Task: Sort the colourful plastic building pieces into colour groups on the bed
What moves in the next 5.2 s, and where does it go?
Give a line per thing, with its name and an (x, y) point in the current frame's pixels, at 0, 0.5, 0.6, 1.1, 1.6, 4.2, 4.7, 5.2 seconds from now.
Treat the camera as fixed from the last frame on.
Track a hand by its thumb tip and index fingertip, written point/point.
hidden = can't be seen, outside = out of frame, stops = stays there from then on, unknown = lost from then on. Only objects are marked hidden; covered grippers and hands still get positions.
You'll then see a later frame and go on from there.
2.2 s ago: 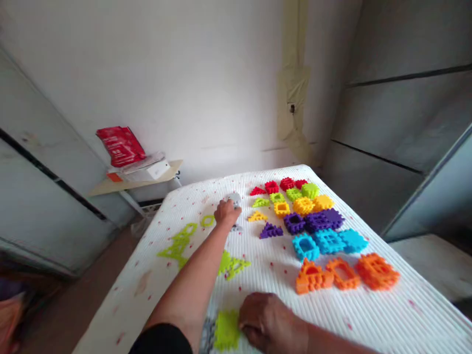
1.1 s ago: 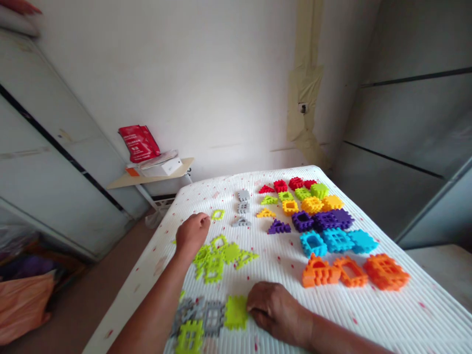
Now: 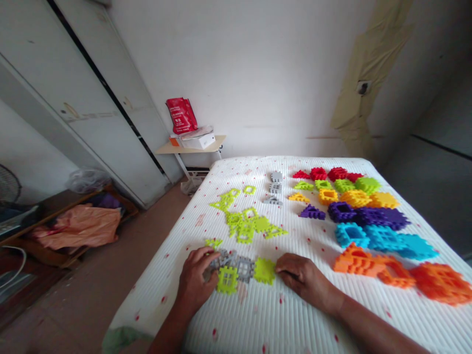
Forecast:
grey square building piece: (213, 265) (215, 261) (215, 262) (217, 246) (219, 233) (272, 182) (272, 182) (275, 187)
left hand: (210, 271)/(220, 255) (214, 266)/(217, 252) (215, 266)/(218, 253) (206, 236)/(211, 223) (202, 230)/(204, 225) (270, 190)/(274, 176) (269, 190)/(275, 176) (264, 188)/(271, 175)

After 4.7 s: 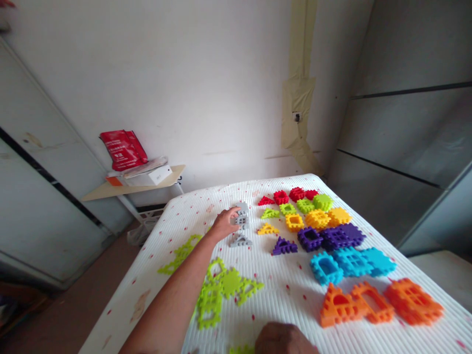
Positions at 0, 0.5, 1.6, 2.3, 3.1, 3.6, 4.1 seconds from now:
grey square window piece: outside outside outside (198, 347) (198, 255) (207, 250) (206, 247)
left hand: (237, 228)/(240, 210) (230, 227)/(235, 211) outside outside/(206, 320) (198, 256)/(200, 245) (197, 260)/(205, 242) (199, 256)/(208, 235)

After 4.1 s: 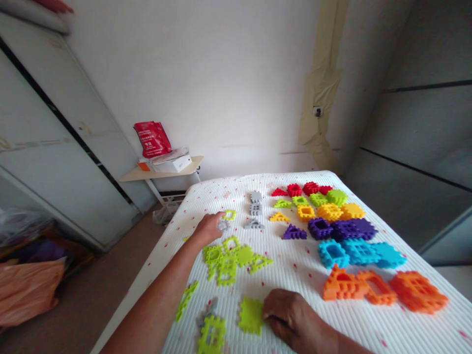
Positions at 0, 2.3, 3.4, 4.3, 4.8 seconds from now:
grey square window piece: (223, 225) (256, 204) stops
lime green solid square piece: (251, 316) (251, 316) (251, 316) (241, 296) (240, 291)
lime green square window piece: (212, 334) (212, 334) (212, 334) (217, 329) (221, 320)
left hand: (217, 231)/(226, 216) (250, 211)/(260, 198) (181, 272)/(186, 262) (208, 351)/(218, 313) (190, 326)/(197, 296)
right hand: (271, 318)/(266, 328) (260, 328)/(263, 328) (271, 319)/(265, 327) (257, 339)/(254, 325) (253, 317)/(257, 324)

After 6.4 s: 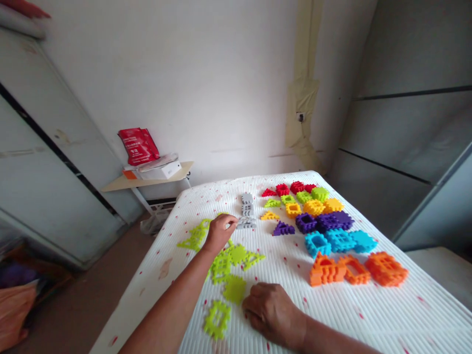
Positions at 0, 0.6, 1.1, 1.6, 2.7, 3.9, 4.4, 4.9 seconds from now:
lime green solid square piece: (237, 254) (237, 254) (237, 254) (237, 254) (237, 254) (237, 254) (237, 254) (217, 257)
lime green solid square piece: (235, 288) (235, 288) (235, 288) (235, 288) (235, 288) (235, 288) (235, 288) (222, 289)
left hand: (233, 223)/(237, 224) (235, 225)/(240, 226) (235, 228)/(240, 223) (235, 228)/(241, 224) (250, 228)/(255, 222) (200, 240)/(202, 236) (170, 260)/(173, 255) (178, 259)/(181, 251)
right hand: (250, 313)/(254, 319) (250, 313)/(255, 319) (250, 313)/(254, 319) (250, 313)/(255, 320) (250, 313)/(254, 320) (251, 312)/(255, 321) (257, 277)/(256, 257) (221, 272)/(224, 250)

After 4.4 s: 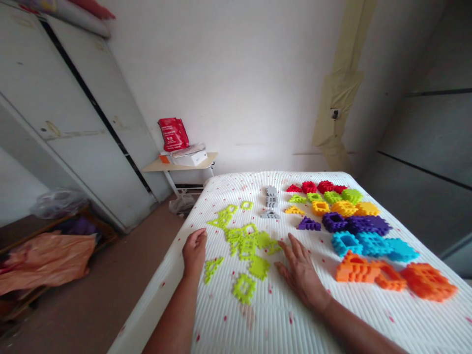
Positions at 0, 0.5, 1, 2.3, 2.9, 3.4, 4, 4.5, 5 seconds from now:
lime green solid square piece: (262, 239) (243, 238) hidden (233, 234) (241, 230) (245, 228) (249, 230) (257, 251) (261, 252)
lime green solid square piece: (259, 266) (248, 265) (249, 274) (249, 274) (249, 274) (249, 274) (249, 274) (249, 274) hidden
left hand: (204, 232)/(205, 230) (210, 233)/(212, 227) (210, 233)/(213, 228) (217, 242)/(221, 232) (216, 240)/(222, 235) (216, 241)/(222, 235) (215, 240)/(220, 234) (251, 259)/(254, 248) (255, 259)/(258, 245)
right hand: (280, 262)/(280, 244) (246, 251)/(249, 233) (253, 247)/(245, 241) (241, 246)/(233, 236) (247, 233)/(244, 236) (253, 226)/(251, 229) (257, 234)/(252, 227) (269, 260)/(267, 246) (273, 263)/(271, 249)

